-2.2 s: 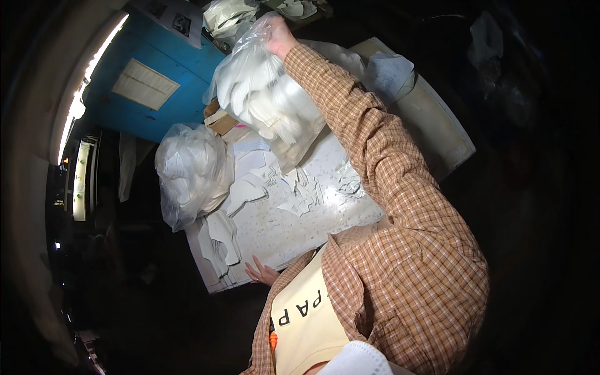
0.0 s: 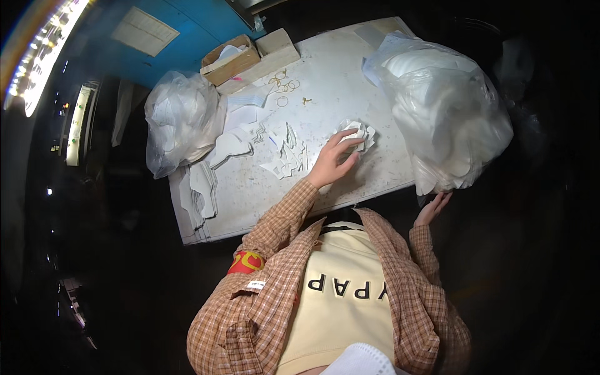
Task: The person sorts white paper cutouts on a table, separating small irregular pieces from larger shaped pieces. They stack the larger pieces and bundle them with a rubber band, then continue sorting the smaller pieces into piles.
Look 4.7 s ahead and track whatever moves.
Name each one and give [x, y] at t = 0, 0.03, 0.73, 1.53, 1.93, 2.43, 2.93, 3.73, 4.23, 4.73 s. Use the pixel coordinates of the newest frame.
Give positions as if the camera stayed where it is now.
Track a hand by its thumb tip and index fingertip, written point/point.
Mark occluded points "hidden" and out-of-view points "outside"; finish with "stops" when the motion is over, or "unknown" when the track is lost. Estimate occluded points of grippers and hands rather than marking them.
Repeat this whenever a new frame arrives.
stack of small white cutouts: [289, 142] [289, 142] [289, 142] [289, 142] [289, 142] [270, 133] [246, 174] [239, 174] [281, 120] [272, 124]
left hand: [357, 156]/[362, 140] [340, 164]/[344, 148] [243, 242]/[240, 226] [239, 232]/[239, 227] [236, 232]/[236, 228] [236, 187]/[234, 182] [254, 178]/[246, 167] [246, 176]/[242, 168] [247, 177]/[249, 174] [254, 181]/[249, 172]
right hand: [442, 192]/[448, 191] [435, 198]/[444, 198] [336, 230]/[346, 225] [298, 242]/[302, 235] [300, 122]/[320, 125] [273, 131]/[281, 119] [254, 174]/[249, 165] [245, 175]/[241, 162] [287, 107]/[298, 96] [296, 157]/[303, 135]

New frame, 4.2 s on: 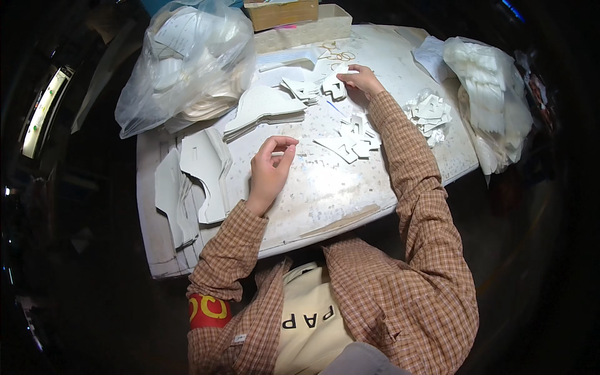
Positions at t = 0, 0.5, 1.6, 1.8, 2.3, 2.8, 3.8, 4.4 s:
small white notched cutout: hidden [350, 121] [266, 136] [270, 137] [276, 136] [282, 93] hidden hidden
small white notched cutout: hidden hidden hidden hidden hidden [304, 151] [298, 153] [280, 150]
left hand: [292, 148]/[295, 143] [303, 155]/[296, 140] [264, 134]/[257, 122] [271, 139]/[261, 124] [254, 131]/[268, 122] [268, 134]/[272, 126] [291, 158]/[285, 146] [272, 133]/[269, 127]
right hand: [337, 76]/[344, 70] [351, 135]/[357, 110] [293, 123]/[300, 126] [288, 134]/[292, 132] [291, 126]/[290, 124] [300, 89]/[302, 86] [290, 79]/[291, 68] [288, 138]/[289, 138]

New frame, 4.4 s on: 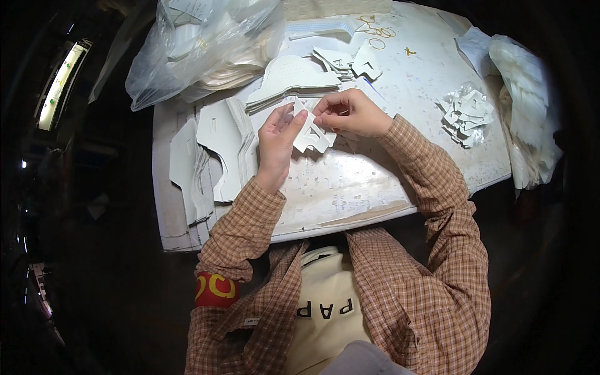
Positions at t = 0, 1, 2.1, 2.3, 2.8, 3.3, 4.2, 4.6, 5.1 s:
small white notched cutout: [310, 132] [313, 100] [365, 39] [364, 55] hidden hidden hidden hidden hidden
small white notched cutout: hidden hidden [328, 125] [328, 125] [329, 126] [283, 113] [290, 111] [291, 112] [295, 107]
small white notched cutout: hidden hidden hidden hidden hidden hidden [341, 124] [341, 112] [333, 108]
left hand: [302, 113]/[299, 104] [295, 111]/[293, 93] [316, 133]/[311, 114] [314, 136]/[308, 119] [316, 134]/[309, 125] [277, 105]/[279, 101] [288, 111]/[291, 98] [282, 107]/[291, 97] [298, 113]/[289, 100]
right hand: [320, 119]/[321, 119] [323, 103]/[323, 107] [375, 43]/[374, 42] [372, 59]/[373, 53] [356, 71]/[365, 44] [332, 132]/[325, 112] [360, 86]/[362, 75] [336, 111]/[341, 103] [339, 91]/[355, 99]

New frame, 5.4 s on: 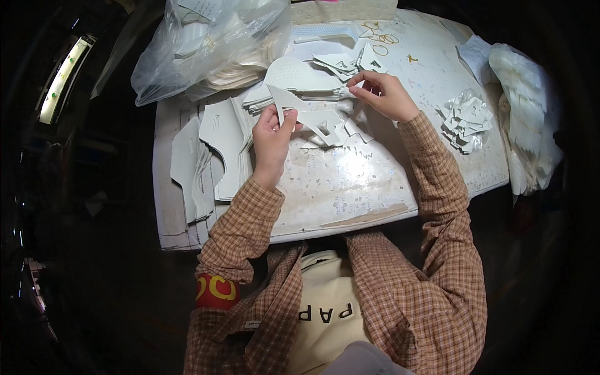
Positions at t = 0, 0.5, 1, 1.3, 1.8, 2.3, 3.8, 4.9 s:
small white notched cutout: [302, 112] [316, 100] [317, 100] [336, 51] hidden hidden hidden hidden
small white notched cutout: [325, 139] [325, 139] [325, 139] [325, 139] [325, 139] [325, 135] [317, 118] hidden
left hand: [294, 112]/[292, 108] [292, 111]/[306, 108] [310, 119]/[313, 107] [310, 121]/[315, 112] [309, 121]/[315, 116] [322, 148]/[310, 133] [313, 126]/[313, 110] [318, 138]/[318, 123]
right hand: [348, 95]/[349, 93] [335, 96]/[326, 89] [331, 97]/[332, 91] [349, 45]/[346, 41] [339, 74]/[336, 51] [352, 72]/[360, 62] [323, 113]/[321, 97] [372, 76]/[381, 71]

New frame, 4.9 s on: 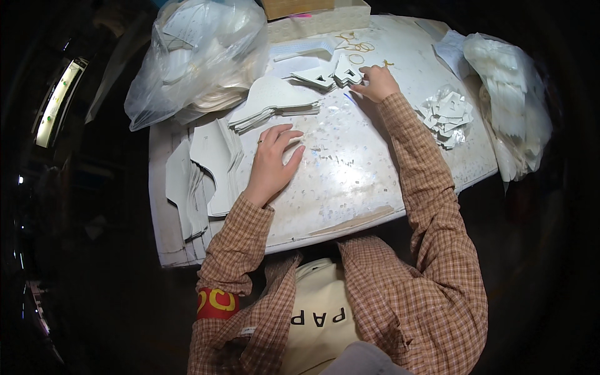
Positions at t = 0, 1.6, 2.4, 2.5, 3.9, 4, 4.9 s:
stack of small white cutouts: [348, 71] [348, 71] [348, 71] [348, 71] [308, 146] [308, 150] [317, 148]
heap of small white cutouts on clear plastic: [445, 114] [446, 116] [432, 109] stops
left hand: [301, 150]/[300, 136] [301, 152]/[301, 140] [317, 162]/[317, 155] [316, 161]/[316, 155] [313, 157]/[302, 137] [316, 161]/[305, 143] [327, 178]/[308, 131]
right hand: [349, 85]/[359, 80] [465, 97]/[470, 100] [377, 78]/[383, 71] [365, 79]/[373, 73] [314, 84]/[332, 77] [307, 91]/[327, 83] [329, 156]/[327, 119]

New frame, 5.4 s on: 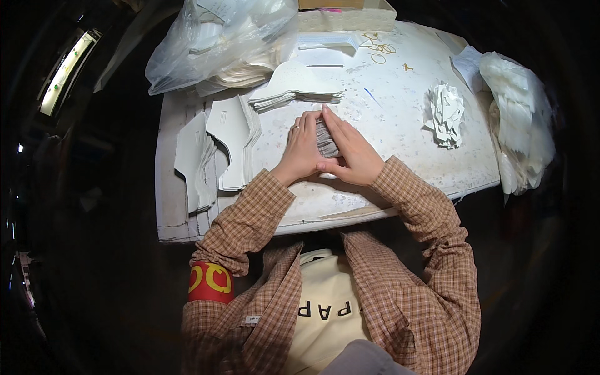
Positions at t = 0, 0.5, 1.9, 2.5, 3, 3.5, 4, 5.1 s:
stack of small white cutouts: [325, 138] [325, 132] [311, 130] [296, 102] [319, 109] [377, 74] stops
yellow rubber band: hidden [378, 58] [315, 120] [295, 122] [314, 122] hidden hidden hidden
stack of large curved white cutouts: [233, 138] [233, 138] [233, 138] [233, 138] [233, 138] [233, 138] [231, 140] [208, 169]
stack of large curved white cutouts: [194, 159] [194, 159] [194, 159] [194, 159] [194, 159] [194, 159] [203, 156] [215, 181]
left hand: [336, 156]/[322, 113] [337, 152]/[316, 116] [328, 141]/[313, 111] [302, 115]/[297, 96] [323, 125]/[312, 100] [169, 129]/[168, 123] [198, 146]/[195, 145] [209, 171]/[215, 162]
right hand: [318, 167]/[326, 110] [370, 63]/[374, 62] [315, 161]/[299, 103] [349, 95]/[312, 83] [336, 103]/[334, 92] [392, 64]/[396, 63] [240, 129]/[249, 132] [250, 188]/[235, 146]

